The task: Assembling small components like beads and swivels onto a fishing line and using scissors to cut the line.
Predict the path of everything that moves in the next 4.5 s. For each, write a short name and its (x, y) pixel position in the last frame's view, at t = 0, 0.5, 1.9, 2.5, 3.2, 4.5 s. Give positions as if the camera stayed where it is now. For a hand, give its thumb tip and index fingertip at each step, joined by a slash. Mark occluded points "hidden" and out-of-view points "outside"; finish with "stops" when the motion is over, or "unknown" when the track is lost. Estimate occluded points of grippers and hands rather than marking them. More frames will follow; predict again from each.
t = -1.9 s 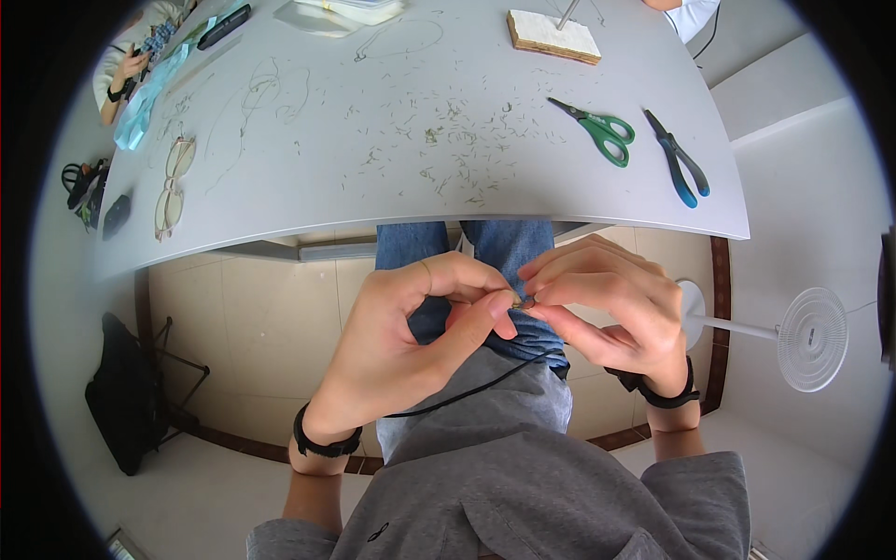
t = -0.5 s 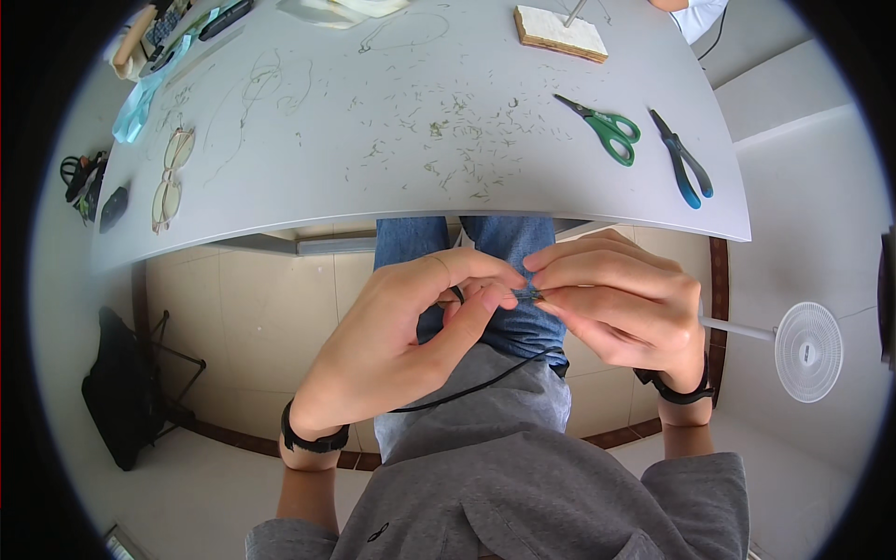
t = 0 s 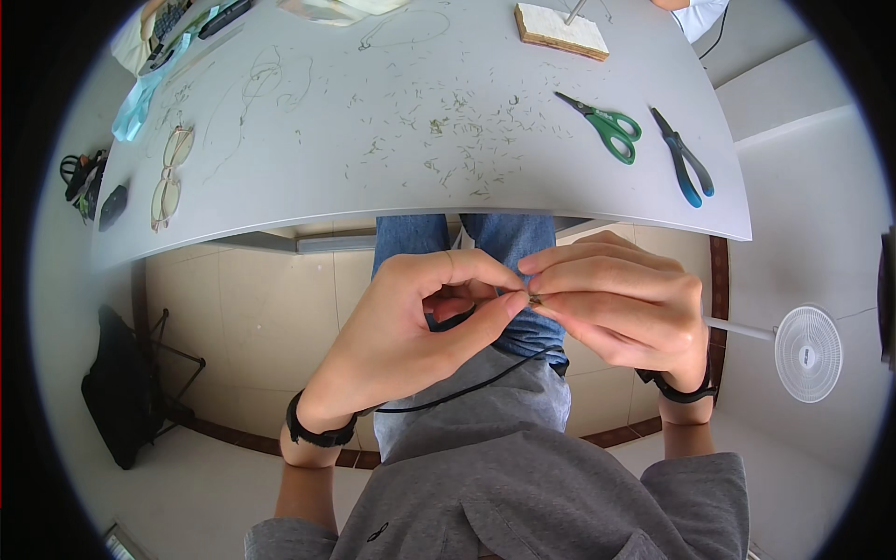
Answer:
left hand: (509, 308)/(516, 295) (516, 308)/(523, 300) (514, 322)/(538, 320) (518, 322)/(546, 322) (519, 322)/(540, 316) (501, 318)/(512, 295)
right hand: (544, 313)/(560, 305) (551, 318)/(560, 302) (560, 313)/(574, 301) (565, 314)/(579, 298) (566, 319)/(576, 295) (524, 304)/(539, 287)

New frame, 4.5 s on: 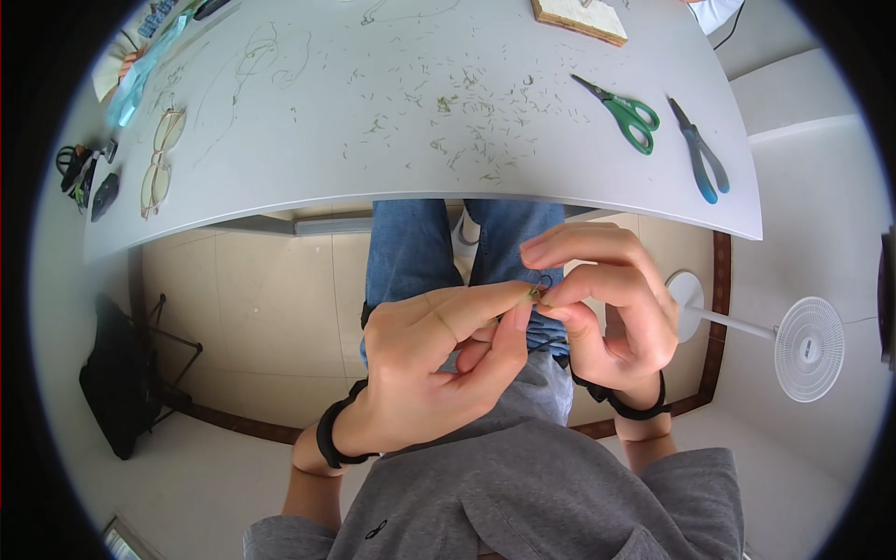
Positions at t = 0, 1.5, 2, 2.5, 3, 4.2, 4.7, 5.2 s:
green fishing line with tied hooks: (538, 291) (490, 232) (492, 245) (490, 240) (477, 233) (450, 220) (445, 202) (467, 169)
blue-handled pliers: (696, 146) (581, 261) (558, 264) (553, 266) (541, 265) (697, 150) stops
green-handled scissors: (620, 109) (620, 109) (620, 109) (620, 109) (620, 109) (620, 120) (637, 121) (569, 184)
left hand: (513, 309)/(526, 286) (479, 255)/(497, 239) (481, 265)/(498, 245) (481, 260)/(487, 248) (473, 255)/(476, 238) (438, 236)/(458, 236) (436, 220)/(455, 219) (457, 192)/(475, 181)
right hand: (539, 296)/(557, 280) (561, 312)/(580, 297) (542, 311)/(562, 297) (545, 305)/(573, 294) (535, 300)/(567, 297) (661, 142)/(670, 132) (644, 147)/(662, 131) (563, 229)/(603, 171)

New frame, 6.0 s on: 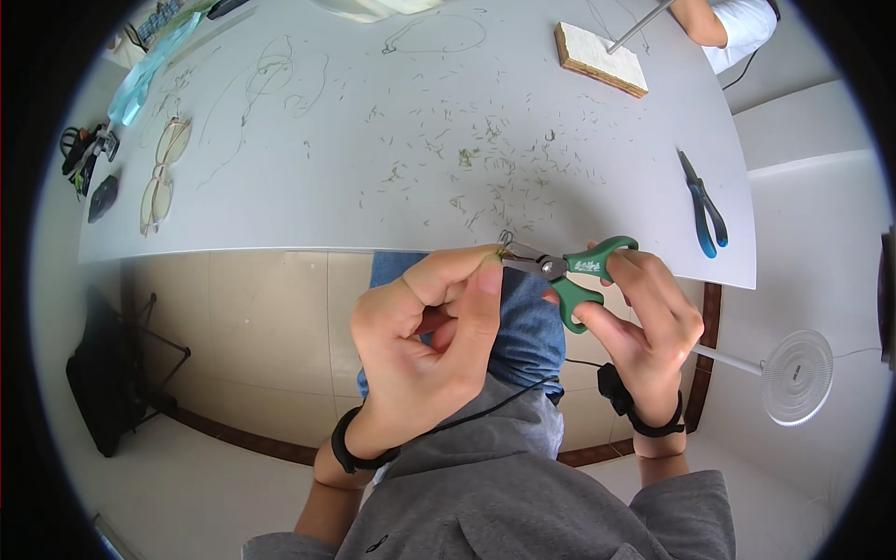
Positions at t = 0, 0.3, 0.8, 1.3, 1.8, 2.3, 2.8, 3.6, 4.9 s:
green fishing line with tied hooks: (504, 244) (506, 244) (503, 211) (494, 178) (500, 182) (499, 186) (500, 185) (509, 208) (576, 252)
green-handled scissors: (568, 273) (571, 274) (566, 238) (591, 181) (562, 186) (562, 195) (588, 185) (613, 152) (635, 164)
left hand: (490, 272)/(502, 259) (492, 272)/(503, 259) (494, 238)/(500, 225) (485, 202)/(495, 186) (483, 220)/(491, 189) (485, 224)/(491, 193) (485, 221)/(494, 190) (493, 237)/(507, 210) (473, 266)/(518, 232)
right hand: (568, 311)/(605, 265) (573, 308)/(609, 267) (572, 286)/(603, 248) (594, 237)/(620, 202) (579, 256)/(607, 198) (583, 260)/(608, 210) (598, 237)/(620, 207) (636, 183)/(640, 173) (587, 251)/(599, 242)

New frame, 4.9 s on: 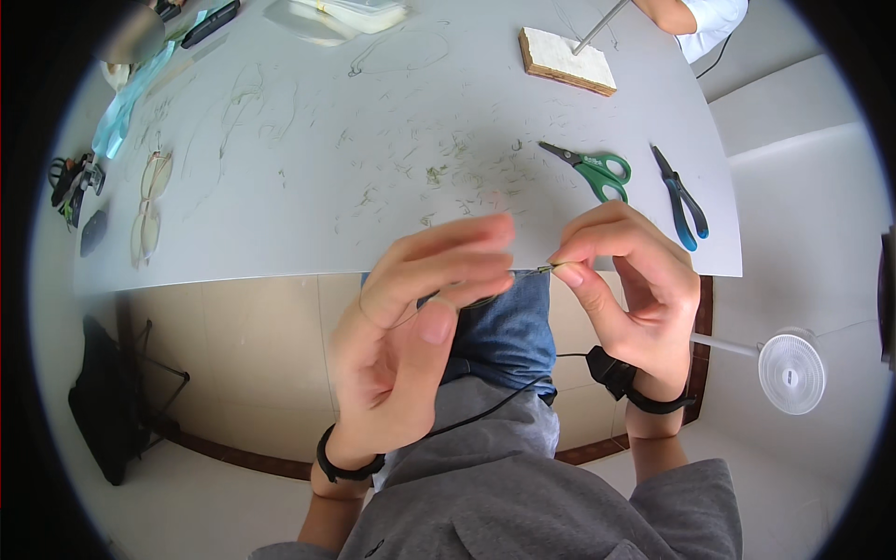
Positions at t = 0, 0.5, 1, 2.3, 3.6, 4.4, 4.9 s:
green fishing line with tied hooks: (547, 267) (677, 262) hidden hidden hidden hidden hidden
left hand: (439, 296)/(481, 259) (337, 355)/(375, 398) outside outside (302, 260)/(312, 220) (414, 96)/(424, 88) outside
right hand: (559, 266)/(569, 257) (649, 245)/(667, 241) unknown

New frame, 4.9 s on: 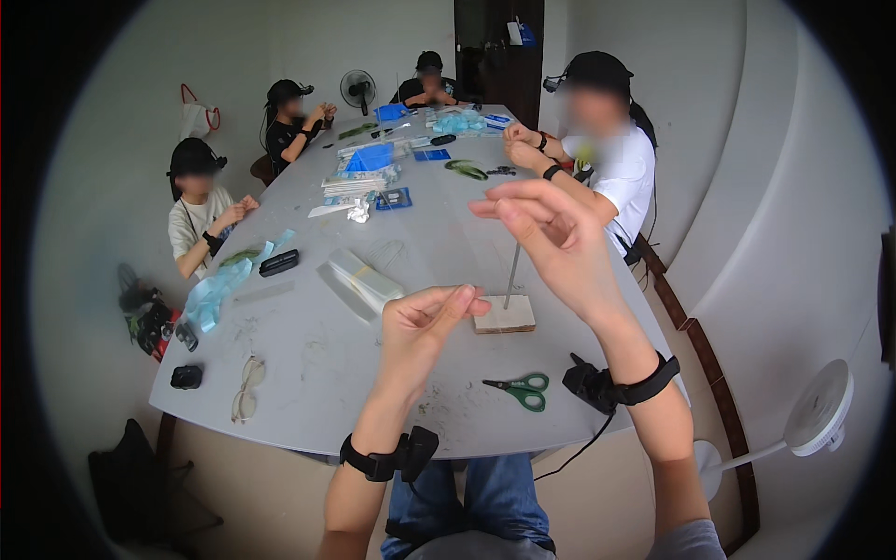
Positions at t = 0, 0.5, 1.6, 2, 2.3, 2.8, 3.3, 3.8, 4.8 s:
clear plastic sleeve: (479, 252) (478, 200) (509, 141) (510, 204) (509, 236) (516, 231) (517, 233) (519, 232) (529, 171)
left hand: (464, 294)/(476, 293) (465, 185)/(479, 193) (506, 150)/(507, 157) (513, 252)/(515, 250) (513, 276)/(513, 274) (512, 201)/(512, 192) (517, 199)/(517, 194) (519, 192)/(520, 186) (521, 166)/(519, 163)
right hand: (499, 212)/(493, 196) (533, 196)/(522, 190) (521, 210)/(516, 208) (568, 242)/(562, 233) (576, 254)/(570, 244) (584, 257)/(576, 248) (586, 262)/(580, 255) (582, 263)/(576, 255) (544, 191)/(553, 171)

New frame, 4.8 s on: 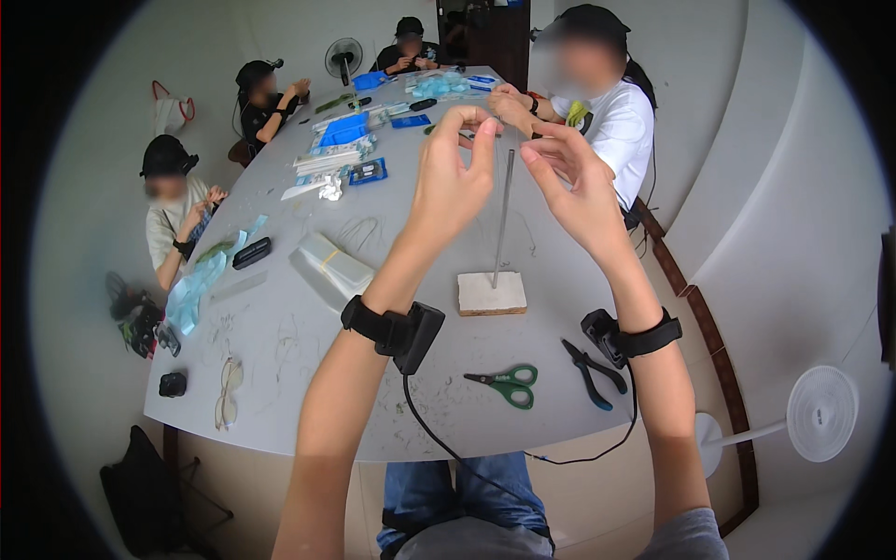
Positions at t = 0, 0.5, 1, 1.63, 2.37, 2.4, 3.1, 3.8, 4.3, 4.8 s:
clear plastic sleeve: (510, 134) (258, 276) (222, 381) (238, 283) (237, 291) stops
loose green fishing line: (524, 230) hidden hidden hidden hidden hidden hidden (542, 237) (567, 226) (583, 287)
left hand: (499, 129)/(497, 126) (205, 265)/(220, 245) (225, 458)/(230, 444) (254, 496)/(254, 485) (312, 442)/(320, 437) (314, 443)/(322, 436) (339, 457)/(345, 450) (322, 453)/(328, 448) (327, 459)/(333, 453) (403, 453)/(407, 432)
right hand: (528, 157)/(539, 134) (399, 297)/(377, 228) (243, 358)/(257, 370) (258, 284)/(258, 285) (509, 367)/(498, 352) (532, 338)/(522, 325) (550, 289)/(559, 286) (540, 238)/(544, 232) (564, 207)/(563, 209) (584, 293)/(587, 301)

